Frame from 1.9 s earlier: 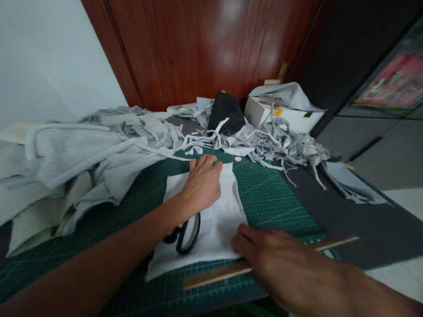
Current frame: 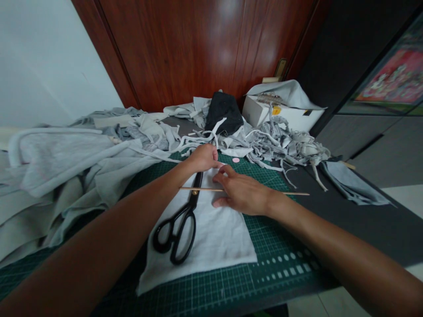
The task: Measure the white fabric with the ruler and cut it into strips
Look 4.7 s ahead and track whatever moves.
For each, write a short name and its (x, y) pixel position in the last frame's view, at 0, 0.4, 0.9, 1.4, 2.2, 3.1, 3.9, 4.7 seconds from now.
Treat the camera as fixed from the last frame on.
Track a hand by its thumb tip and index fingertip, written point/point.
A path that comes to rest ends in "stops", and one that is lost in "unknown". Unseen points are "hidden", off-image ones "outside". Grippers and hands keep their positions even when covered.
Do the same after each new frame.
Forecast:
wooden ruler: (245, 191) (249, 190) (251, 187) (252, 187) (254, 196) (256, 196) stops
white fabric piece: (202, 220) (202, 218) (202, 218) (202, 218) (202, 218) (203, 206) (202, 201) (204, 213)
left hand: (219, 167)/(216, 163) (218, 165)/(216, 162) (216, 163)/(215, 162) (216, 161)/(219, 160) (218, 159)/(220, 158) (227, 247)/(236, 246) (218, 230)/(223, 234) (239, 267)/(248, 263)
right hand: (215, 204)/(214, 184) (216, 207)/(214, 176) (215, 211)/(212, 172) (215, 211)/(212, 172) (222, 222)/(211, 188) (223, 220)/(207, 192) (228, 212)/(206, 192) (224, 220)/(208, 189)

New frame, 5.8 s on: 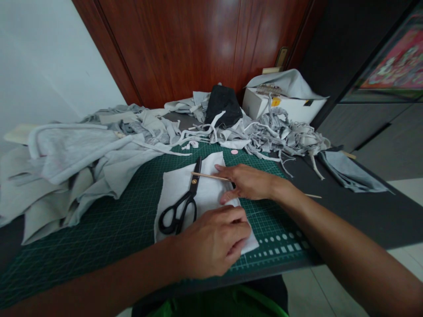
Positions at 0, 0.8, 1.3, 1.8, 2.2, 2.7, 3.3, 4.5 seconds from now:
black tailor's scissors: (186, 201) (186, 201) (186, 201) (186, 201) (181, 188) (179, 186) (180, 189) (178, 190)
left hand: (244, 244)/(242, 251) (187, 169)/(181, 171) (184, 162)/(182, 162) (201, 151)/(197, 153) (201, 160)/(194, 159) (199, 158)/(195, 154) (199, 156)/(195, 154) (203, 161)/(202, 157)
right hand: (221, 205)/(207, 178) (220, 206)/(207, 177) (217, 196)/(208, 170) (216, 195)/(208, 169) (215, 196)/(206, 172) stops

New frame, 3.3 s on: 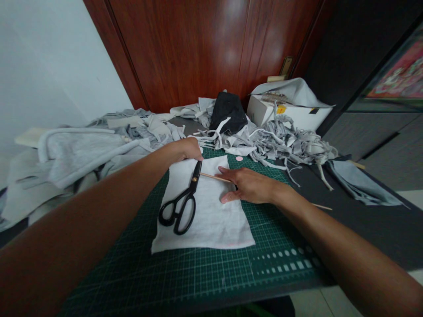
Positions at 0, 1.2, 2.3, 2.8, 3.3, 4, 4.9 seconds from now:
left hand: (204, 162)/(200, 160) (208, 167)/(207, 163) (211, 160)/(204, 155) (210, 160)/(211, 153) (223, 159)/(220, 159) (222, 160)/(220, 152) (218, 157)/(222, 162)

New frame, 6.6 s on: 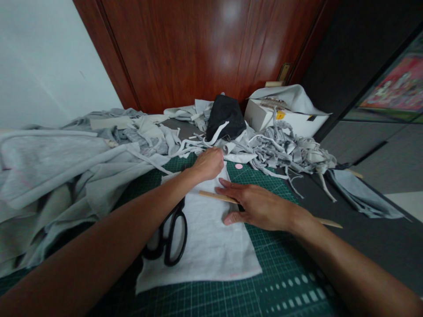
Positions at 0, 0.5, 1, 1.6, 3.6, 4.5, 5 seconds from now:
wooden ruler: (264, 208) (265, 208) (265, 209) (263, 209) (268, 187) (236, 225) (225, 218)
left hand: (220, 160)/(222, 162) (218, 161)/(222, 162) (217, 165)/(218, 171) (217, 173)/(224, 167) (222, 197)/(228, 175) (220, 199)/(219, 180) (218, 196)/(222, 178)
right hand: (223, 226)/(214, 190) (222, 226)/(214, 190) (223, 226)/(212, 191) (222, 226)/(210, 192) (227, 159)/(232, 168) (215, 190)/(215, 186) (216, 175)/(217, 186)

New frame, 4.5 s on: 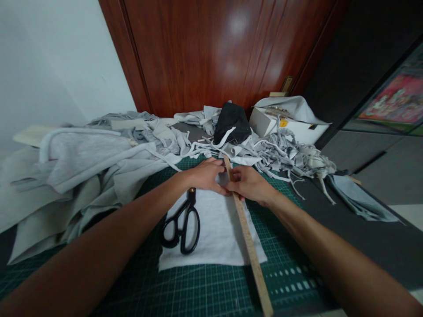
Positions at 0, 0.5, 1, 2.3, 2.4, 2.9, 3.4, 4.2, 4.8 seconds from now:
wooden ruler: (243, 218) (233, 213) (232, 216) (229, 222) (230, 222) (230, 221) (229, 222) (230, 219) (230, 218)
left hand: (228, 196)/(227, 179) (226, 193)/(229, 177) (222, 178)/(230, 176) (226, 173)/(230, 171) (226, 173)/(230, 172) (227, 173)/(229, 170) (227, 173)/(230, 169) (226, 172)/(227, 167) (221, 167)/(220, 168)
right hand: (224, 187)/(224, 183) (225, 174)/(227, 183) (223, 180)/(233, 191) (230, 168)/(234, 171) (229, 167)/(235, 172) (233, 172)/(236, 175) (230, 170)/(233, 175) (229, 164)/(236, 170) (230, 165)/(231, 166)

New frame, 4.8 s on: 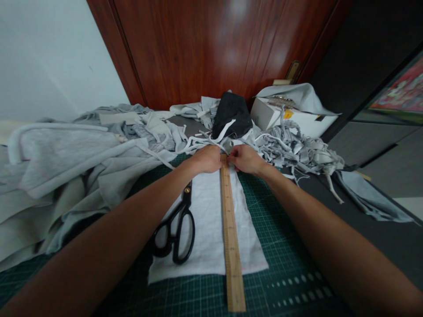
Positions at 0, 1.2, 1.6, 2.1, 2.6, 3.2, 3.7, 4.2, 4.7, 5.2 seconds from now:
left hand: (219, 164)/(218, 165) (220, 160)/(222, 153) (218, 161)/(223, 156) (227, 162)/(230, 159) (226, 178)/(228, 159) (226, 177)/(228, 162) (227, 177)/(228, 162) (226, 177)/(225, 162) (227, 170)/(232, 159) (228, 170)/(232, 165)
right hand: (230, 161)/(231, 163) (229, 157)/(233, 155) (230, 158)/(231, 155) (231, 161)/(229, 157) (231, 163)/(229, 157) (230, 164)/(223, 147) (231, 162)/(230, 161) (234, 163)/(230, 164) (216, 212)/(211, 195) (217, 213)/(214, 195)

